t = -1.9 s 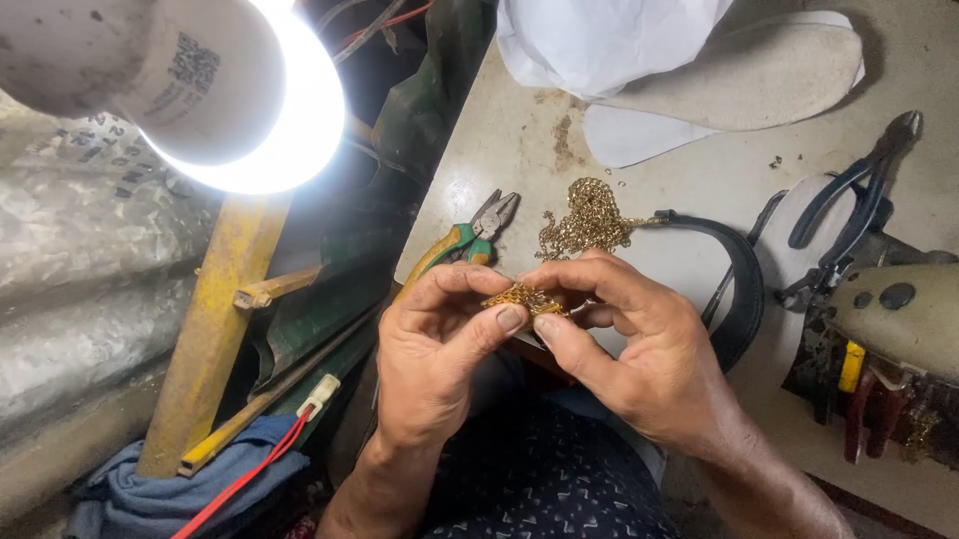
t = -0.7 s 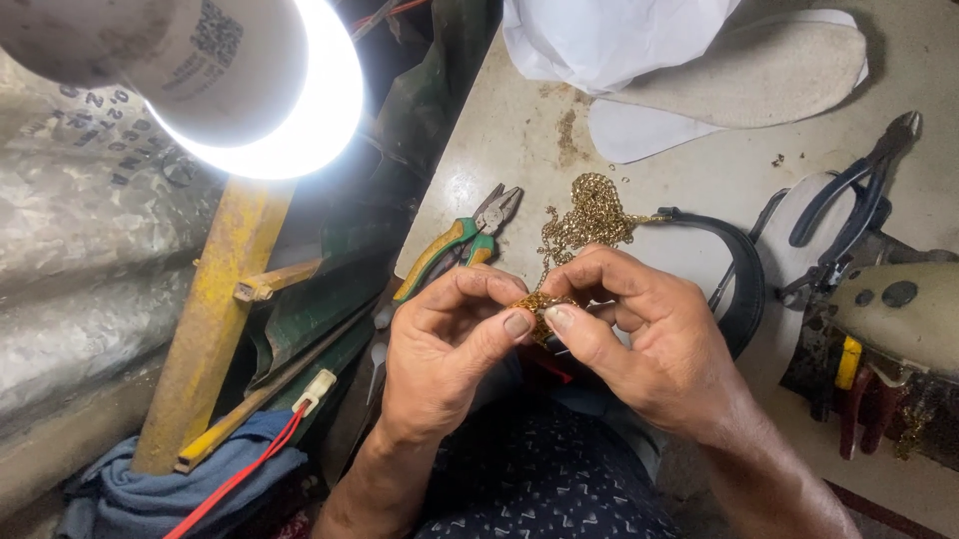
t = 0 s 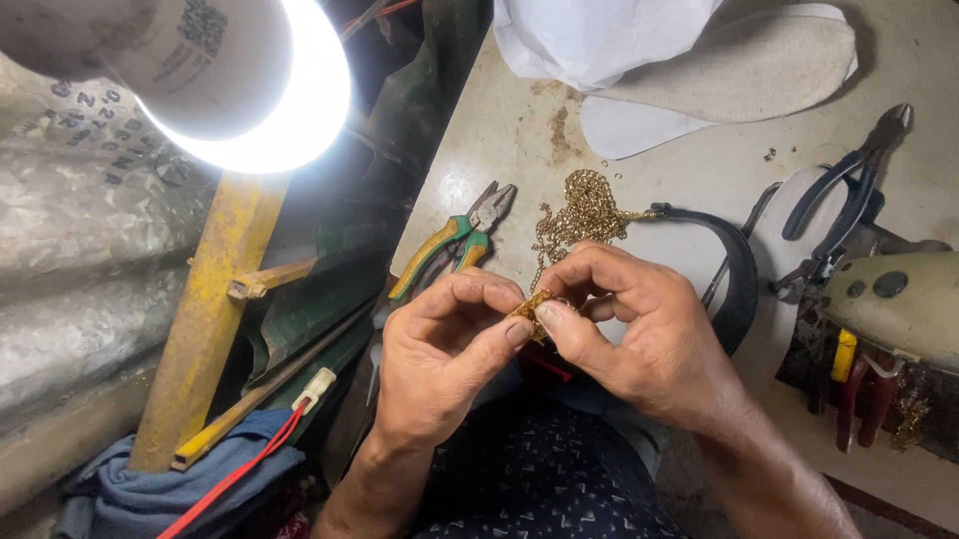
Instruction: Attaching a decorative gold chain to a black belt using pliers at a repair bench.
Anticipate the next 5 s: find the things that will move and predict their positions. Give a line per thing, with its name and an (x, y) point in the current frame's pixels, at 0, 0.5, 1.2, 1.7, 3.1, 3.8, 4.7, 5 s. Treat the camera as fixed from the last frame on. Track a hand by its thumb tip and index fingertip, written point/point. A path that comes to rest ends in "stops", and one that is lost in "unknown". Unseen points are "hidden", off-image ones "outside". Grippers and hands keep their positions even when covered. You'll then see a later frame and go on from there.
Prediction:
left hand: (524, 325)/(513, 310) (529, 318)/(519, 288) (515, 301)/(504, 269) (511, 313)/(516, 307) (516, 317)/(525, 317) (519, 318)/(527, 320) (523, 317)/(526, 314) (526, 316)/(525, 310)
right hand: (546, 312)/(543, 313) (554, 310)/(551, 323) (534, 317)/(527, 292) (542, 327)/(545, 280) (542, 340)/(543, 327) (547, 332)/(541, 320) (547, 332)/(548, 323) (549, 333)/(550, 320)

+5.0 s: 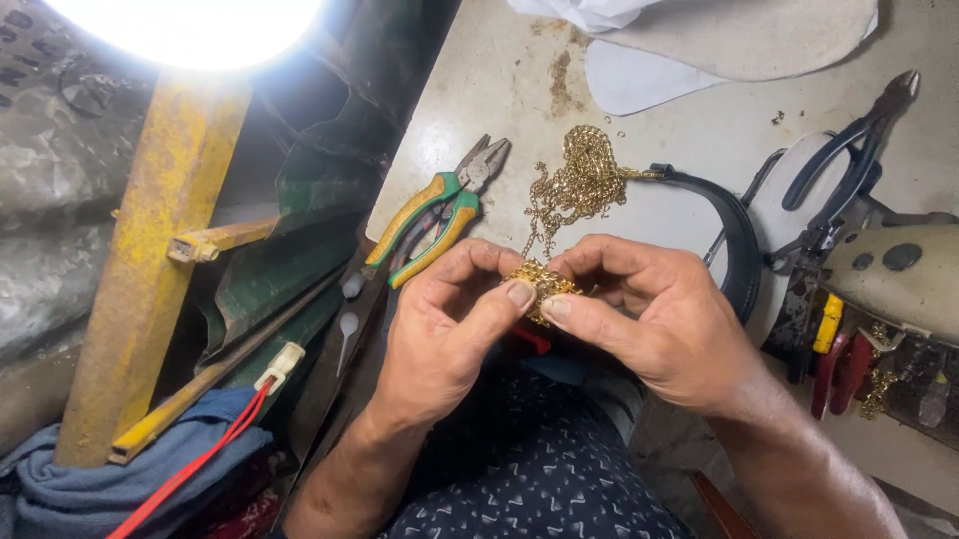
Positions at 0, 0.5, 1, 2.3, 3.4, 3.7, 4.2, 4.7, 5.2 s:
decorative gold chain: (539, 284) (552, 294) (537, 298) (536, 317) (527, 314) (527, 307) (531, 304) stops
left hand: (524, 288)/(523, 281) (533, 301)/(539, 282) (516, 299)/(513, 290) (522, 321)/(511, 316) (517, 316)/(502, 282) (523, 314)/(502, 223) (526, 314)/(490, 240) (520, 307)/(480, 255) (518, 302)/(487, 251)
right hand: (548, 306)/(548, 292) (556, 312)/(551, 300) (543, 310)/(532, 301) (547, 330)/(535, 318) (540, 335)/(535, 328) (539, 329)/(527, 324) (542, 325)/(540, 317) (541, 315)/(548, 285) (546, 312)/(539, 302)

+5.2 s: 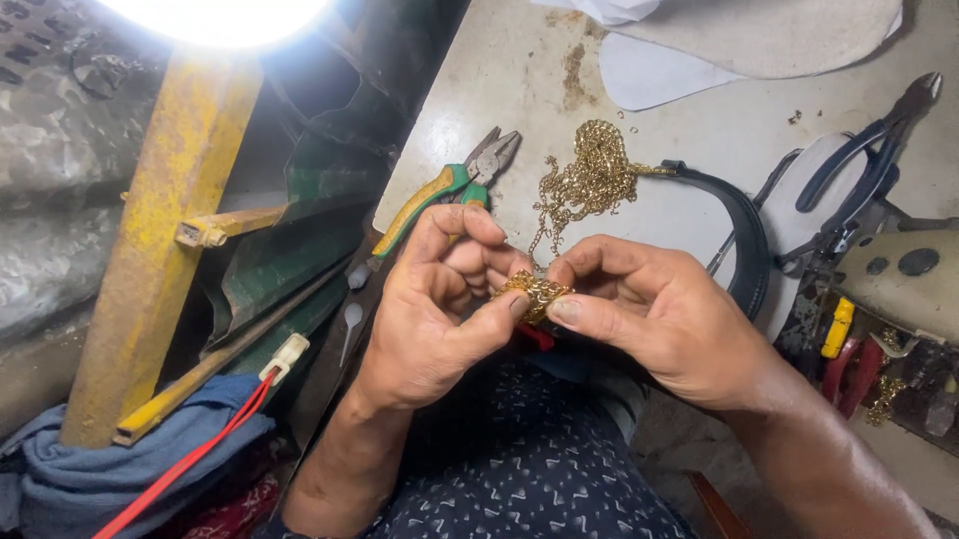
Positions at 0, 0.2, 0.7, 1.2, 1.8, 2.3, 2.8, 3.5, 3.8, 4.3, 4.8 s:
decorative gold chain: (535, 293) (536, 297) (538, 301) (529, 292) (505, 277) (505, 282) (510, 282) (524, 302) (525, 300) (527, 313) (529, 327)
left hand: (526, 297)/(496, 246) (528, 299)/(497, 247) (536, 311)/(499, 252) (524, 302)/(491, 238) (499, 285)/(457, 218) (503, 289)/(456, 218) (499, 294)/(462, 269) (512, 316)/(475, 264) (517, 317)/(480, 282) (515, 320)/(486, 261) (523, 328)/(500, 289)
right hand: (554, 309)/(547, 298) (555, 308)/(552, 299) (557, 308)/(561, 307) (545, 303)/(549, 297) (525, 284)/(517, 278) (522, 286)/(525, 282) (527, 289)/(530, 277) (543, 308)/(544, 305) (543, 305)/(546, 299) (548, 323)/(540, 308) (553, 335)/(549, 329)

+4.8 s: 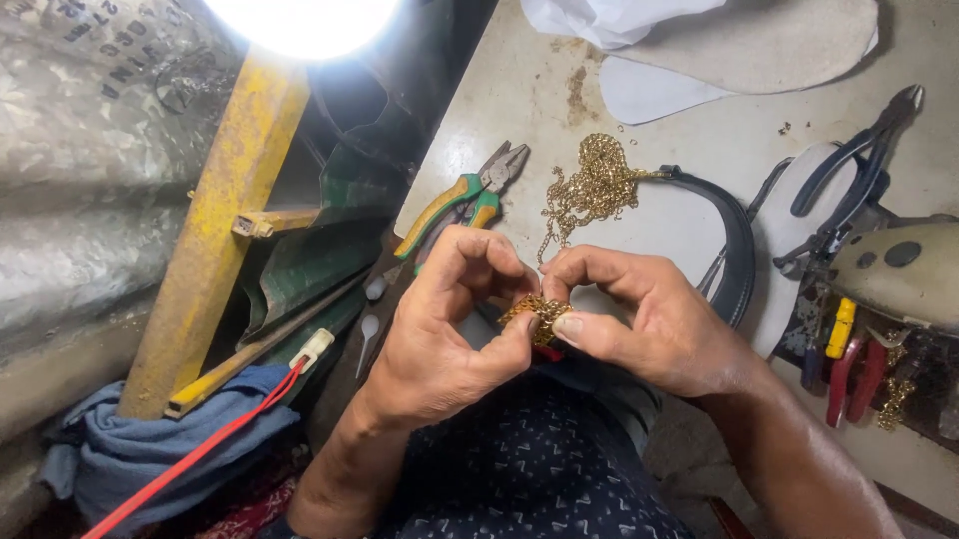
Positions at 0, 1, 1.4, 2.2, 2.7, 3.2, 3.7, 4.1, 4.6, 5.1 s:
decorative gold chain: (539, 313) (539, 305) (547, 308) (547, 311) (548, 305) (541, 297) (541, 267) (547, 259) (513, 239) (481, 215)
left hand: (534, 314)/(513, 276) (534, 308)/(511, 261) (541, 313)/(519, 279) (536, 319)/(503, 270) (530, 313)/(491, 283) (526, 300)/(507, 278) (527, 269)/(496, 243) (527, 258)/(492, 223) (492, 242)/(459, 179) (463, 218)/(432, 169)
right hand: (562, 322)/(558, 317) (557, 315)/(560, 305) (559, 320)/(567, 310) (568, 332)/(566, 314) (567, 324)/(566, 317) (563, 305)/(556, 297) (565, 279)/(555, 269) (561, 278)/(565, 271) (530, 262)/(521, 257) (505, 233)/(499, 225)

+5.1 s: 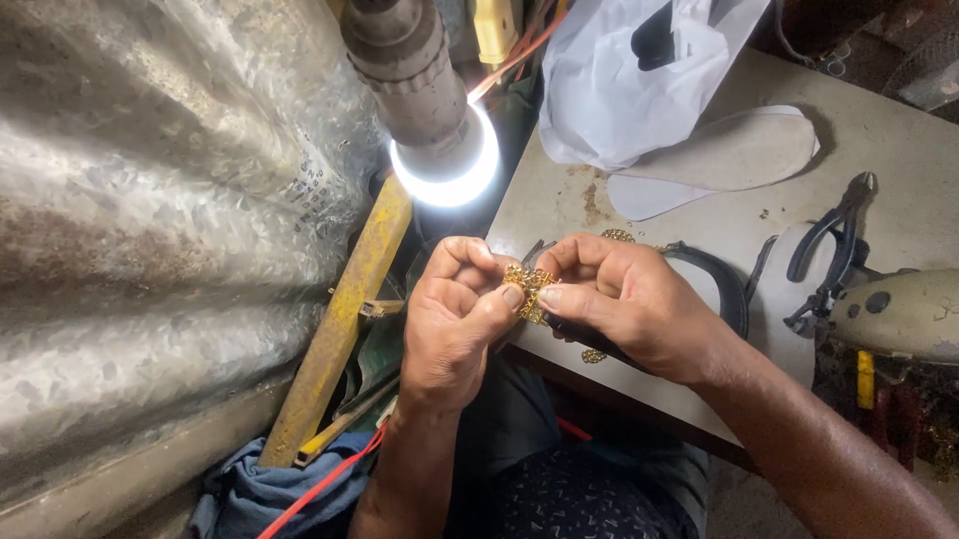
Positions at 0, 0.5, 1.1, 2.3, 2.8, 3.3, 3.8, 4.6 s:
decorative gold chain: (529, 287) (526, 283) (531, 282) (535, 287) (536, 285) (541, 289) (554, 296) (554, 302)
left hand: (516, 290)/(491, 259) (515, 280)/(489, 254) (517, 285)/(507, 275) (521, 286)/(498, 279) (522, 284)/(498, 275) (524, 289)/(495, 279) (537, 297)/(507, 283) (539, 303)/(510, 283)
right hand: (548, 298)/(542, 295) (540, 294)/(537, 286) (545, 293)/(540, 283) (554, 300)/(549, 297) (556, 296)/(548, 286) (557, 306)/(552, 299) (569, 310)/(558, 300) (566, 307)/(565, 305)

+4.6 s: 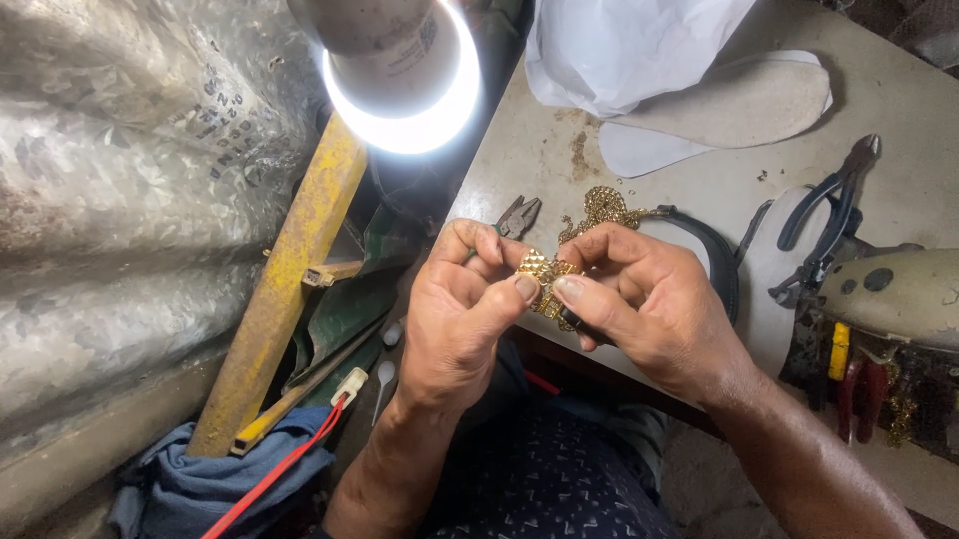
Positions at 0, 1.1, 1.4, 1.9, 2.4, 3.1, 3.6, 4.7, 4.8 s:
decorative gold chain: (545, 281) (553, 287) (549, 286) (547, 289) (550, 295) (563, 309) stops
left hand: (529, 283)/(496, 257) (541, 287)/(498, 269) (539, 289)/(499, 265) (542, 292)/(504, 270) (538, 308)/(508, 303) (555, 318)/(512, 304) (554, 320)/(512, 281) (549, 319)/(509, 298) (547, 318)/(506, 295)
right hand: (560, 287)/(557, 283) (569, 287)/(558, 280) (565, 285)/(556, 285) (563, 285)/(558, 291) (566, 306)/(571, 300) (577, 327)/(575, 318) stops

